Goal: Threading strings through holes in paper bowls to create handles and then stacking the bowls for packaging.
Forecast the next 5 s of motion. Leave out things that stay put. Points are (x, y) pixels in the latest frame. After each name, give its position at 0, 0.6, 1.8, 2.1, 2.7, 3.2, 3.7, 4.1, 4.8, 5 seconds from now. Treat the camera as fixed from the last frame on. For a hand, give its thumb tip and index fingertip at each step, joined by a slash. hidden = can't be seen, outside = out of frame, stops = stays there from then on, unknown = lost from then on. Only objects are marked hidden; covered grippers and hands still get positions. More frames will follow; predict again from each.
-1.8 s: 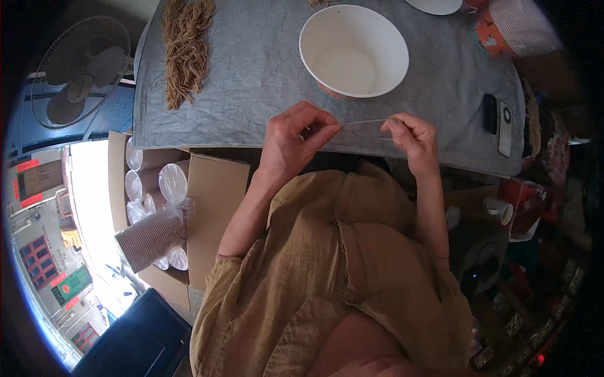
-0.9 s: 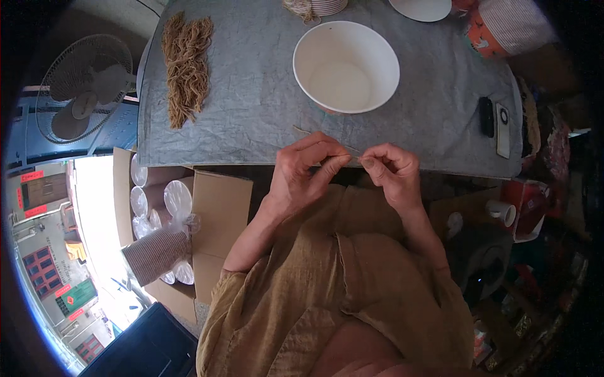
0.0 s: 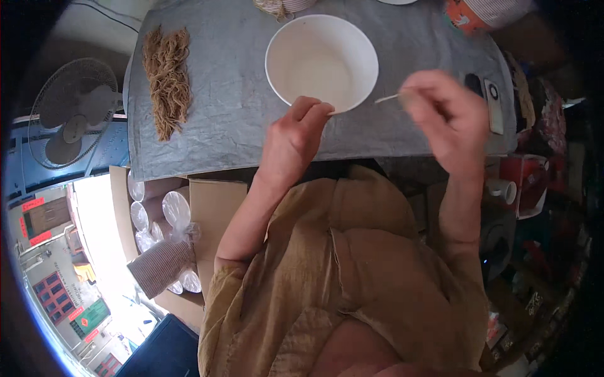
white and orange paper bowl: (322, 63) (336, 86) (330, 77) (323, 75) (309, 69) (299, 62) stops
piece of jute string: (392, 97) (351, 128) (354, 120) (365, 120) (338, 128) (363, 116) (362, 106) (362, 106) (348, 99) (347, 103)
left hand: (322, 118)/(327, 110) (318, 151)/(331, 137) (326, 137)/(340, 128) (329, 128)/(339, 120) (307, 121)/(318, 110) (351, 114)/(354, 121) (351, 102)/(353, 119) (344, 103)/(349, 111) (331, 105)/(334, 105) (331, 110)/(332, 107)
right hand: (412, 94)/(411, 90) (357, 123)/(363, 126) (357, 121)/(355, 112) (366, 136)/(368, 124) (346, 150)/(348, 154) (374, 124)/(368, 129) (374, 115)/(374, 104) (379, 105)/(378, 104) (363, 92)/(359, 91) (360, 92)/(356, 91)

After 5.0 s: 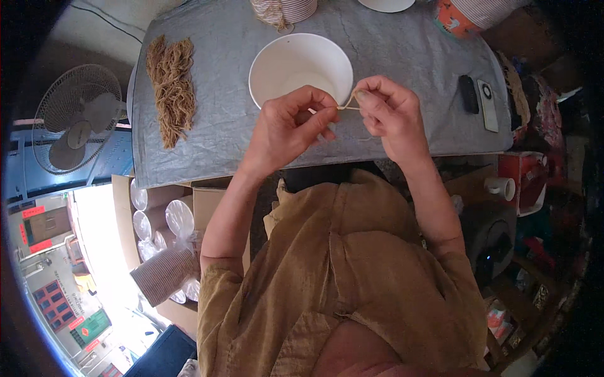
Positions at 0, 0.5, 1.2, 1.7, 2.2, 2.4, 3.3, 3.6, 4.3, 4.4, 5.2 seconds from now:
piece of jute string: (347, 107) (342, 111) (334, 103) (338, 109) (340, 111) (339, 111) (333, 123) stops
left hand: (333, 113)/(333, 110) (331, 119)/(332, 111) (324, 108)/(325, 104) (329, 111)/(330, 107) (334, 118)/(334, 112) (334, 120)/(334, 115) (326, 128)/(323, 123) stops
right hand: (360, 95)/(355, 95) (347, 105)/(344, 106) (354, 111)/(353, 101) (345, 118)/(347, 110) (347, 110)/(345, 114) (347, 111)/(346, 114) (339, 122)/(336, 119) (340, 123)/(339, 125) (338, 123)/(333, 120) (338, 124)/(335, 122) (340, 116)/(335, 119)

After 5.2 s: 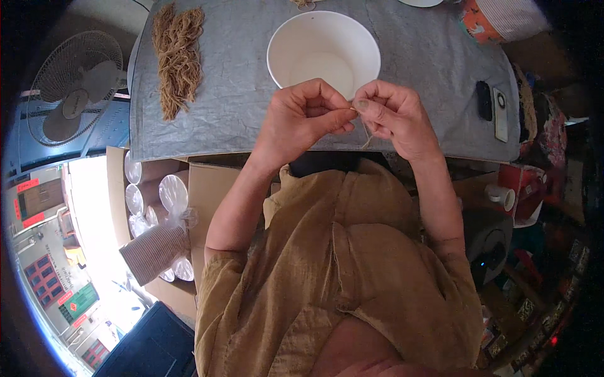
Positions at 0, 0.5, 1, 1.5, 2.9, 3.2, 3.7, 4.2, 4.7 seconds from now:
white and orange paper bowl: (324, 52) (324, 52) (324, 52) (324, 52) (326, 52) (321, 54) (299, 26) (312, 29) (312, 29)
piece of jute string: (356, 110) (358, 109) (357, 109) (355, 106) (386, 101) (391, 95) (406, 47) (392, 57) (393, 59)
left hand: (347, 113)/(343, 110) (345, 110)/(339, 108) (346, 111)/(339, 109) (346, 108)/(345, 101) (343, 106)/(341, 100) (336, 110)/(329, 88) (358, 97)/(362, 80) (389, 131)/(392, 111) (386, 121)/(386, 112)
right hand: (362, 102)/(355, 105) (369, 100)/(357, 102) (364, 112)/(352, 102) (363, 99)/(356, 101) (421, 110)/(421, 113) (438, 104)/(433, 103) (441, 91)/(427, 72) (422, 89)/(409, 74) (423, 88)/(412, 75)

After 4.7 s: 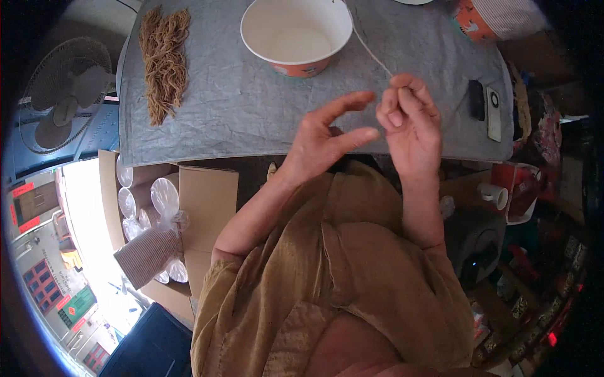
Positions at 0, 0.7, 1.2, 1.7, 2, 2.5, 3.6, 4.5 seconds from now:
white and orange paper bowl: (296, 33) (296, 33) (296, 33) (296, 33) (296, 33) (286, 33) (311, 63) (299, 51)
piece of jute string: (379, 62) (379, 85) (365, 99) (350, 100) (416, 63) (290, 26) (309, 76) (305, 67)
left hand: (372, 125)/(372, 116) (330, 131)/(333, 131) (341, 147)/(341, 142) (339, 142)/(339, 144) (272, 89)/(272, 77) (277, 81)/(275, 71) (286, 124)/(295, 112) (282, 108)/(309, 97)
right hand: (411, 93)/(399, 79) (407, 89)/(398, 76) (352, 145)/(345, 141) (359, 132)/(355, 136) (432, 66)/(429, 60) (298, 22)/(298, 26) (323, 97)/(325, 92) (340, 76)/(331, 62)

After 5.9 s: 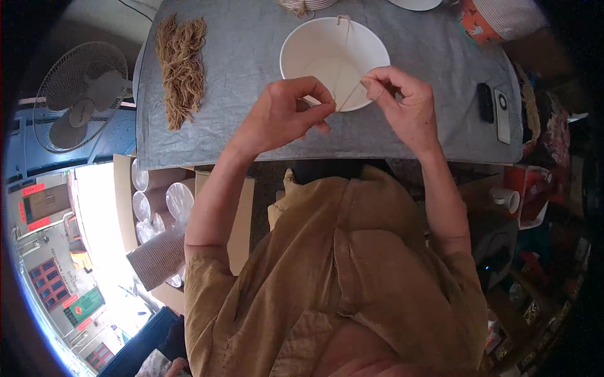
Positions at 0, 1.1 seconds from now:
piece of jute string: (347, 94) (332, 71)
left hand: (332, 107)/(330, 108) (326, 76)/(349, 87)
right hand: (367, 83)/(367, 79) (345, 95)/(348, 86)

